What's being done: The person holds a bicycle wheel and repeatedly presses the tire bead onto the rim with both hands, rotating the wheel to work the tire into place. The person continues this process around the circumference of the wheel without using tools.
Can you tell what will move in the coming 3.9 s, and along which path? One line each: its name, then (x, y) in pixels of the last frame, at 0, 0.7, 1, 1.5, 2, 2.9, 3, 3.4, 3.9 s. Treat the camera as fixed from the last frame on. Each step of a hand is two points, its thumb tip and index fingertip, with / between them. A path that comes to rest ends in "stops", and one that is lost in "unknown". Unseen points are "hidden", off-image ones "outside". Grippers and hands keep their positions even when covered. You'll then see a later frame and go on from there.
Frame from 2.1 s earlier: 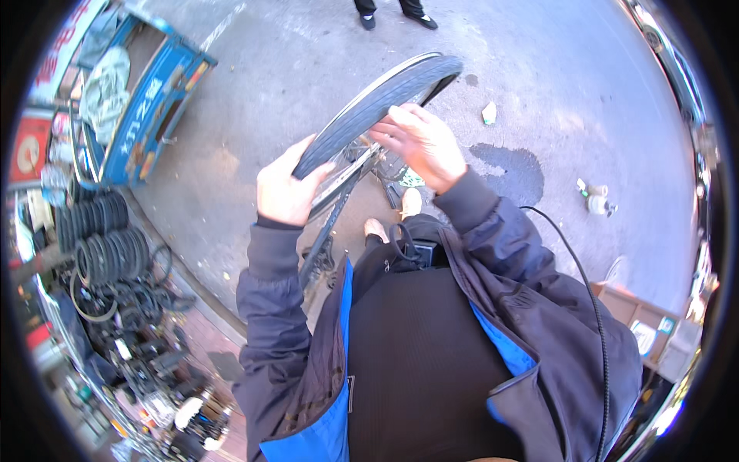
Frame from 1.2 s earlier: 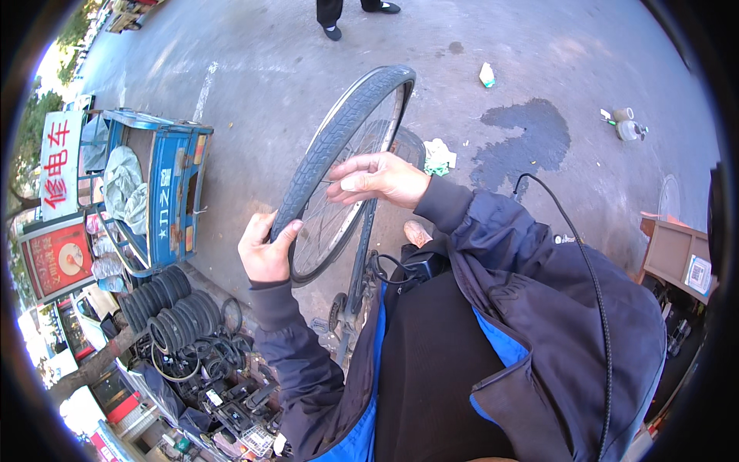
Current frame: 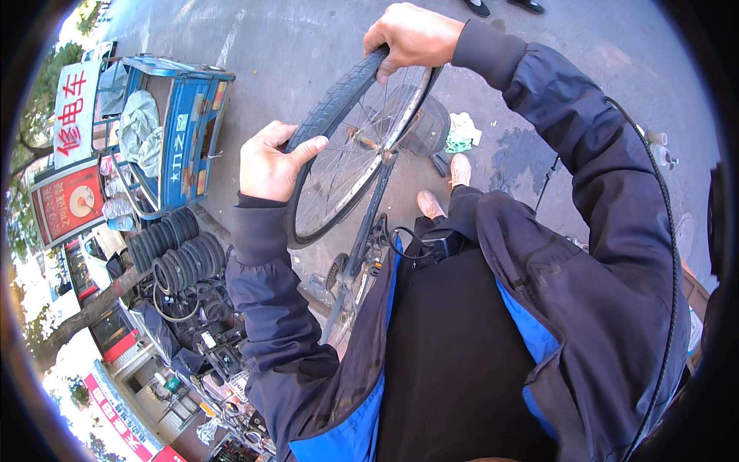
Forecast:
bicycle wheel with black tire: (356, 144) (345, 145) (341, 150) (340, 163) (346, 157) (353, 134) (353, 135) (352, 140) (368, 139)
left hand: (323, 147)/(308, 140) (317, 196)/(285, 178) (306, 199)/(282, 193) (292, 184)/(285, 184) (313, 159)/(293, 154) (334, 140)/(308, 128) (334, 136)/(309, 126) (319, 128)/(304, 120) (345, 99)/(318, 86)
right hand: (384, 78)/(378, 58) (386, 92)/(366, 54) (363, 120)/(329, 84) (352, 112)/(339, 79) (354, 114)/(344, 85) (373, 90)/(357, 72) (374, 91)/(355, 72) (401, 63)/(378, 36) (394, 52)/(383, 40)

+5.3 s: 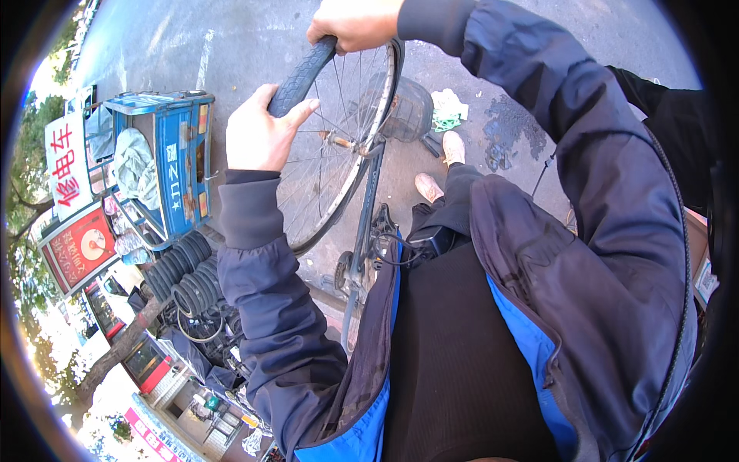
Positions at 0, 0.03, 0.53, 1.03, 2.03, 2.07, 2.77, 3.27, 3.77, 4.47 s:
bicycle wheel with black tire: (335, 139) (335, 139) (336, 130) (325, 133) (318, 152) (318, 153) (313, 141) (317, 144) (318, 146) (325, 147)
left hand: (312, 102)/(281, 97) (314, 99)/(281, 93) (305, 103)/(279, 97) (275, 222)/(261, 212) (282, 204)/(266, 198) (283, 205)/(267, 199) (290, 174)/(265, 176) (276, 175)/(264, 183) (295, 185)/(265, 174) (294, 183)/(261, 168)
right hand: (335, 44)/(322, 43) (337, 44)/(323, 43) (372, 32)/(366, 6) (313, 134)/(301, 131) (334, 116)/(334, 85) (342, 98)/(345, 58) (303, 109)/(322, 67) (297, 107)/(302, 67) (287, 81)/(315, 62) (323, 117)/(289, 110)

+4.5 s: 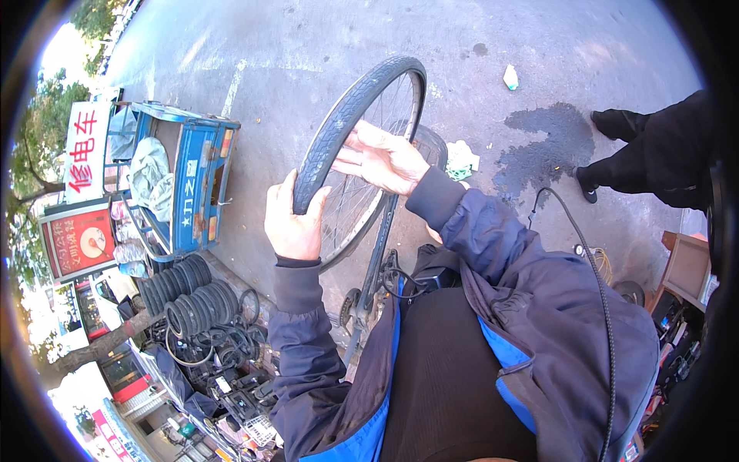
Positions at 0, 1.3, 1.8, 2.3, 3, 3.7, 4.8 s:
bicycle wheel with black tire: (360, 159) (336, 203) (349, 167) (356, 152) (354, 151) (337, 173) (342, 170)
left hand: (325, 192)/(296, 173) (323, 186)/(301, 172) (318, 189)/(299, 175) (294, 231)/(285, 220) (310, 216)/(289, 203) (329, 186)/(301, 183) (305, 181)/(301, 191)
right hand: (365, 129)/(333, 121) (334, 172)/(310, 176) (361, 125)/(338, 128) (344, 170)/(309, 172) (334, 189)/(321, 184) (351, 148)/(324, 161) (330, 119)/(341, 96)

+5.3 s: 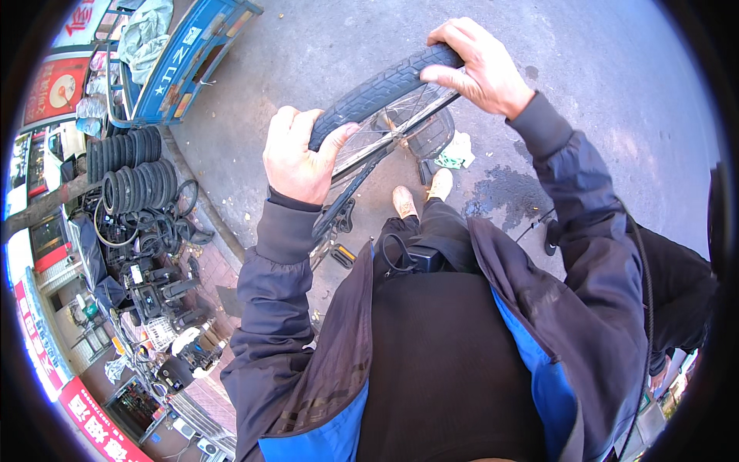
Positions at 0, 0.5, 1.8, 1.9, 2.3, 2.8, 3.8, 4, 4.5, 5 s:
bicycle wheel with black tire: (387, 115) (402, 100) (356, 141) (389, 126) (365, 126) (329, 140) (315, 148) stops
left hand: (348, 130)/(321, 119) (348, 150)/(321, 108) (314, 196)/(296, 179) (315, 202)/(302, 185) (304, 197)/(287, 181) (284, 196)/(280, 193) (276, 203)/(273, 196) (275, 206)/(270, 194) (288, 206)/(281, 197) (281, 205)/(276, 188)
right hand: (423, 80)/(434, 45) (447, 72)/(431, 77) (316, 177)/(321, 179) (296, 203)/(302, 196) (303, 212)/(296, 195) (331, 200)/(330, 191) (296, 216)/(281, 208) (311, 196)/(300, 189) (303, 217)/(291, 203) (314, 204)/(300, 195)

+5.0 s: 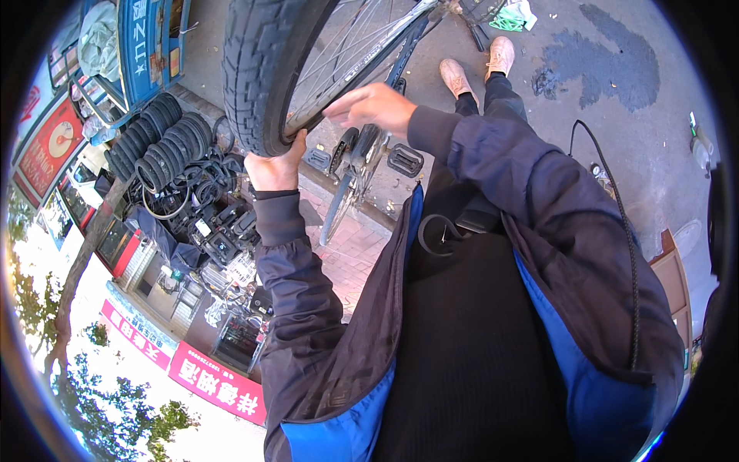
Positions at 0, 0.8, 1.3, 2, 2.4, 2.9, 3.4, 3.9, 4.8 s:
bicycle wheel with black tire: (321, 52) (318, 51) (320, 47) (310, 54) (307, 52) (307, 50) (303, 49) (308, 52) (302, 58)
right hand: (346, 115)/(325, 109) (338, 140)/(315, 120) (337, 131)/(317, 112) (337, 133)/(330, 117) (323, 156)/(303, 133) (321, 155)/(302, 132) (321, 159)/(297, 138) (326, 143)/(306, 128) (349, 134)/(328, 117)

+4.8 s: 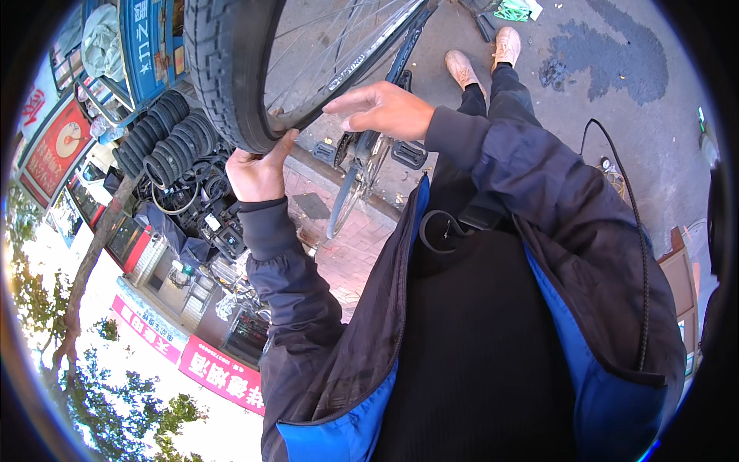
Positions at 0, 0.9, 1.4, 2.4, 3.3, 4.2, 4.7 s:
bicycle wheel with black tire: (298, 52) (307, 51) (312, 45) (310, 42) (313, 43) (343, 10) outside
left hand: (292, 134)/(280, 121) (281, 143)/(261, 125) (293, 128)/(280, 116) (308, 118)/(287, 108) (288, 139)/(278, 120) (272, 134)/(239, 117) (278, 107)/(246, 95)
right hand: (347, 126)/(327, 110) (334, 133)/(318, 111) (330, 131)/(313, 114) (342, 142)/(319, 114) (372, 129)/(364, 114) (383, 131)/(377, 119) (396, 114)/(391, 103)

